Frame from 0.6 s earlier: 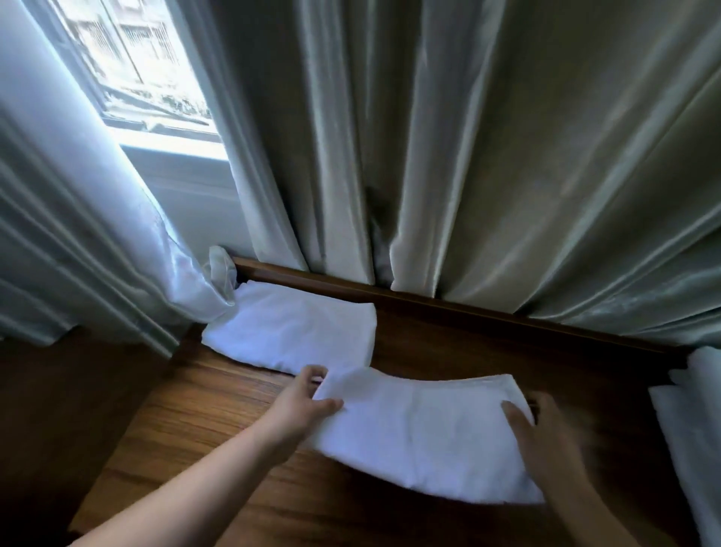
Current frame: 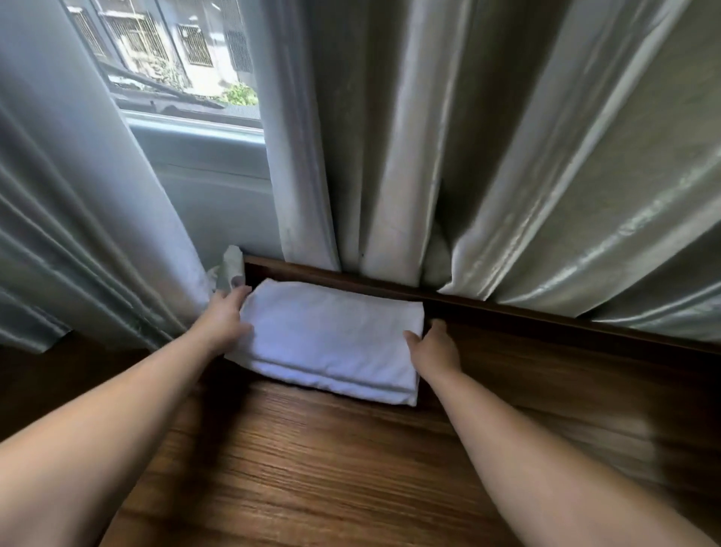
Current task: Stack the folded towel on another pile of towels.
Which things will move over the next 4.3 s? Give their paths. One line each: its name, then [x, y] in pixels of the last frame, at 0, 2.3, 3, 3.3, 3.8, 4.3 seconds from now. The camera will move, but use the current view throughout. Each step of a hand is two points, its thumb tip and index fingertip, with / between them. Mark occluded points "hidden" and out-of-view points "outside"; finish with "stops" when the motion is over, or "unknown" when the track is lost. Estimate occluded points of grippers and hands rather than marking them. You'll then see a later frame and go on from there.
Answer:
folded white towel: [330, 332] outside outside outside outside outside
folded white towel: [324, 381] outside hidden hidden hidden hidden
left hand: [244, 332]/[245, 296] outside outside outside outside outside
right hand: [409, 327]/[431, 323] outside outside outside outside outside

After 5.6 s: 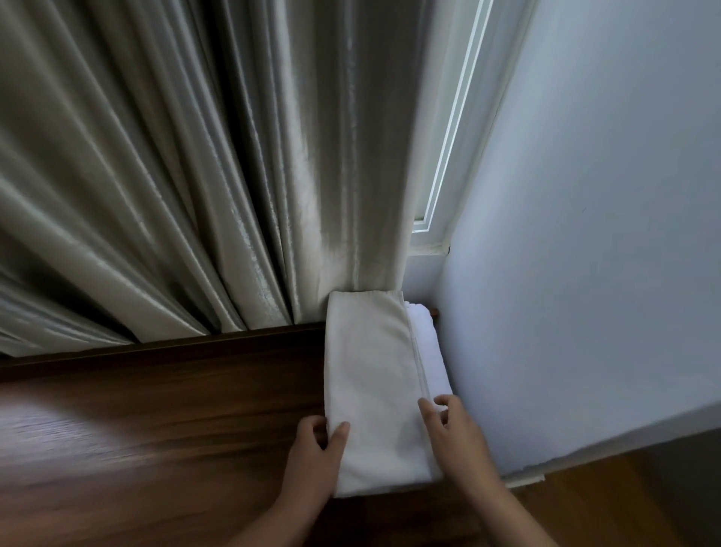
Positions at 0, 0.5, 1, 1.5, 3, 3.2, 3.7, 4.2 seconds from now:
folded white towel: [375, 391] [379, 384] [379, 370] [378, 363] [385, 365] stops
left hand: [346, 422]/[329, 421] [348, 325]/[336, 314] [349, 319]/[340, 313] [352, 358]/[320, 357] [364, 391]/[347, 392] [357, 400]/[342, 398] [397, 393]/[380, 351] [392, 385]/[373, 341]
right hand: [421, 401]/[431, 406] [408, 322]/[413, 318] [407, 313]/[410, 314] [417, 349]/[432, 357] [424, 382]/[436, 401] [417, 397]/[436, 415] [401, 381]/[411, 344] [404, 379]/[418, 342]

